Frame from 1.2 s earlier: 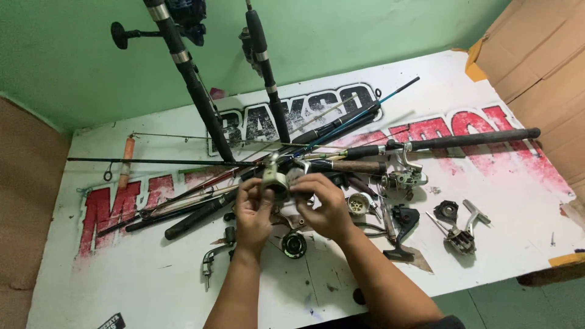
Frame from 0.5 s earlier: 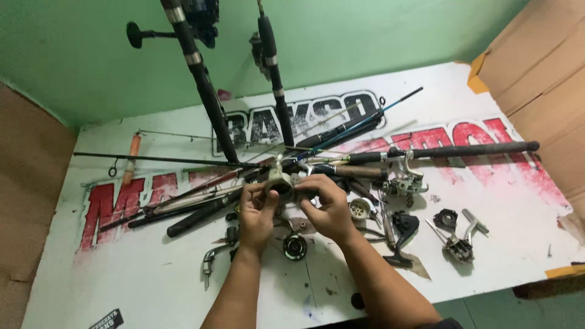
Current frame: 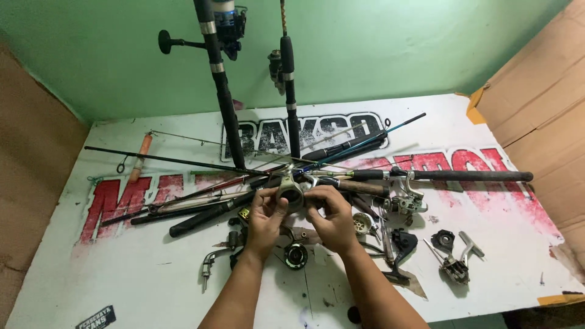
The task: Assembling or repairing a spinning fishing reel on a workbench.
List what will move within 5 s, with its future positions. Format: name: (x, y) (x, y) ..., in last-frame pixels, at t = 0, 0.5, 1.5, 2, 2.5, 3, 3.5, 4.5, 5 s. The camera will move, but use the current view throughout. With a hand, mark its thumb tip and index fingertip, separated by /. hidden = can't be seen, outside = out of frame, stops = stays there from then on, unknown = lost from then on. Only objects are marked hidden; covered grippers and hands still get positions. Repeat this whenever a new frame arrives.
silver spinning reel rotor: (290, 191) (293, 194) (292, 192) (301, 191) (297, 189) (300, 191) (302, 191) (297, 192) (291, 191)
left hand: (285, 200)/(281, 191) (286, 203)/(284, 194) (288, 203)/(283, 192) (297, 206)/(291, 194) (289, 204)/(285, 193) (292, 204)/(288, 194) (294, 203)/(292, 191) (289, 200)/(288, 189) (287, 206)/(281, 193)

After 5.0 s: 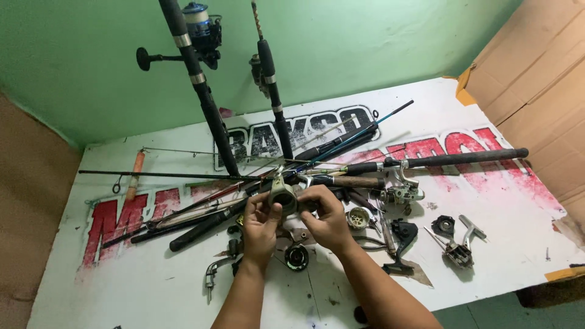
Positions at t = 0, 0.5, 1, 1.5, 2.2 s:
silver spinning reel rotor: (282, 194) (285, 190) (286, 191) (294, 198) (289, 201)
left hand: (280, 208)/(273, 196) (285, 204)/(278, 195) (286, 206)/(277, 195) (289, 212)/(286, 195) (284, 209)/(285, 193)

